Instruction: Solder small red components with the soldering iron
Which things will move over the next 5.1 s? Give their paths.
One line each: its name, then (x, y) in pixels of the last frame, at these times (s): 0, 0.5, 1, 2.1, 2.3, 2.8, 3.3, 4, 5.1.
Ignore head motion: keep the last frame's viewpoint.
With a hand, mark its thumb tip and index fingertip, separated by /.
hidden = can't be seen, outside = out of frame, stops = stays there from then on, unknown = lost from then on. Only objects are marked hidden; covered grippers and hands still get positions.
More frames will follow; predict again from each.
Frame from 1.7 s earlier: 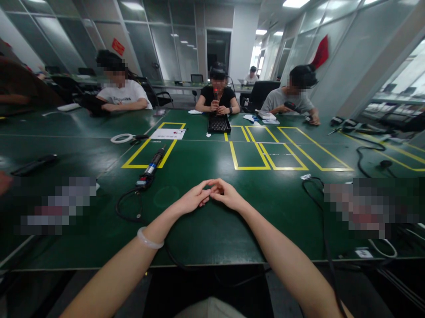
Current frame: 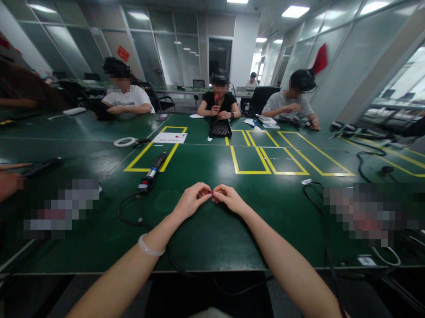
left hand: (211, 195)/(211, 193) (211, 196)/(211, 190) (211, 196)/(211, 193) (209, 198)/(210, 195) (209, 198)/(209, 191) (206, 197)/(207, 200) (205, 197)/(206, 201) (207, 197)/(207, 201) (160, 172)/(159, 170)

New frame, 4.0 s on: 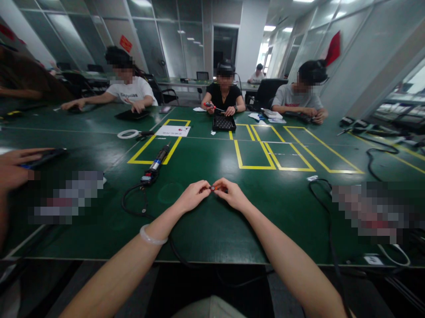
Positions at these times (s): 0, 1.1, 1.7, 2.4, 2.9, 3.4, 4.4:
black and blue corded electric tool: (155, 164) (157, 163) (167, 164) (205, 176) stops
left hand: (210, 190)/(210, 194) (163, 164)/(162, 162) (171, 169)/(163, 175) (211, 180)/(205, 180) (209, 178)/(208, 170) (211, 190)/(210, 175) (212, 191)/(210, 174)

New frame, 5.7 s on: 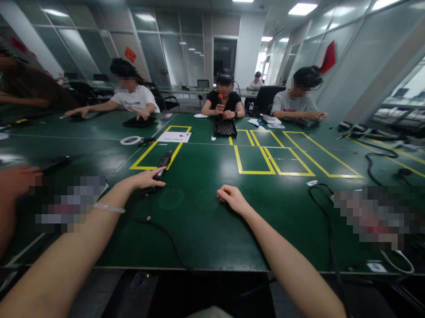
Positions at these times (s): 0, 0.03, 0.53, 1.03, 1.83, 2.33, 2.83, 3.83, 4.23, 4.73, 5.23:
left hand: (165, 183)/(164, 168) (163, 183)/(163, 168) (157, 185)/(155, 179) (157, 181)/(153, 180) (212, 184)/(214, 183) (215, 191)/(219, 182) (216, 192)/(217, 190) (214, 194)/(216, 190) (215, 194)/(216, 189) (212, 192)/(215, 191) (214, 194)/(216, 193)
right hand: (218, 191)/(218, 198) (218, 190)/(219, 198) (223, 184)/(219, 200) (223, 184)/(218, 200) (217, 194)/(216, 193) (215, 195)/(215, 193) (217, 190)/(217, 191) (217, 191)/(218, 191) (218, 192)/(217, 191) (216, 195)/(215, 189) (217, 192)/(216, 189)

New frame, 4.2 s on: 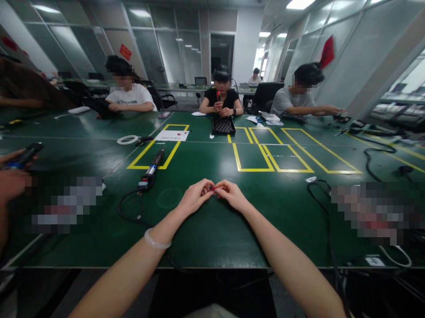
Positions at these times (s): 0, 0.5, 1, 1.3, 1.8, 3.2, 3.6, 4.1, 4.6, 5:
black and blue corded electric tool: (152, 170) (152, 170) (152, 170) (152, 170) (152, 170) (152, 170) (152, 170) (153, 170) (170, 172) (205, 179)
left hand: (213, 193)/(215, 187) (210, 190)/(213, 189) (212, 193)/(214, 192) (212, 192)/(212, 195) (213, 195)/(214, 188) (212, 192)/(213, 190) (210, 189)/(212, 188) (159, 164)/(154, 165) (173, 174)/(166, 178) (209, 182)/(201, 172)

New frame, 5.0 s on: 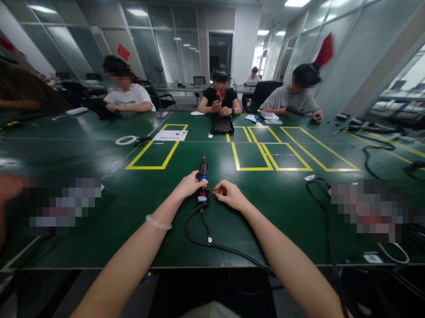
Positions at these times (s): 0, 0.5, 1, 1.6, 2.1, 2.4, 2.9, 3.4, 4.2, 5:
black and blue corded electric tool: (203, 178) (204, 181) (201, 183) (202, 182) (201, 183) (201, 182) (203, 181) (193, 176) (153, 170) (151, 171)
small red component: (214, 193) (212, 196) (209, 199) (207, 200) hidden hidden hidden hidden hidden hidden
left hand: (207, 181)/(200, 172) (207, 184)/(201, 173) (206, 184)/(206, 174) (207, 186)/(211, 184) (206, 195)/(211, 184) (210, 198)/(211, 186) (207, 199)/(208, 192) (196, 194)/(197, 187) (158, 180)/(161, 174) (170, 177)/(168, 176)
right hand: (218, 195)/(216, 192) (214, 198)/(214, 195) (210, 204)/(212, 199) (209, 204)/(208, 199) (208, 201)/(209, 197) (210, 201)/(211, 198) (210, 202)/(211, 199) (211, 200)/(212, 198) stops

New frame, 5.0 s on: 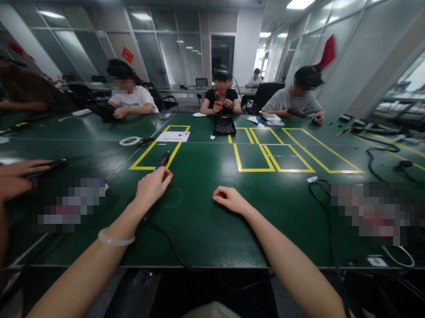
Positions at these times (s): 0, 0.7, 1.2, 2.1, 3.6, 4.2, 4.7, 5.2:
black and blue corded electric tool: (157, 170) (157, 170) (157, 170) (157, 170) (157, 170) (157, 169) (179, 173) (202, 176)
left hand: (174, 177)/(171, 176) (213, 185)/(216, 183) (212, 193)/(213, 189) (211, 187)/(212, 195) (209, 188)/(211, 186) (168, 165)/(162, 164) unknown
right hand: (215, 199)/(215, 199) (212, 196)/(213, 194) (214, 190)/(216, 192) (215, 191)/(215, 190) (215, 192)/(215, 188) (216, 193)/(216, 189) (217, 195)/(216, 191) (216, 196)/(217, 193)

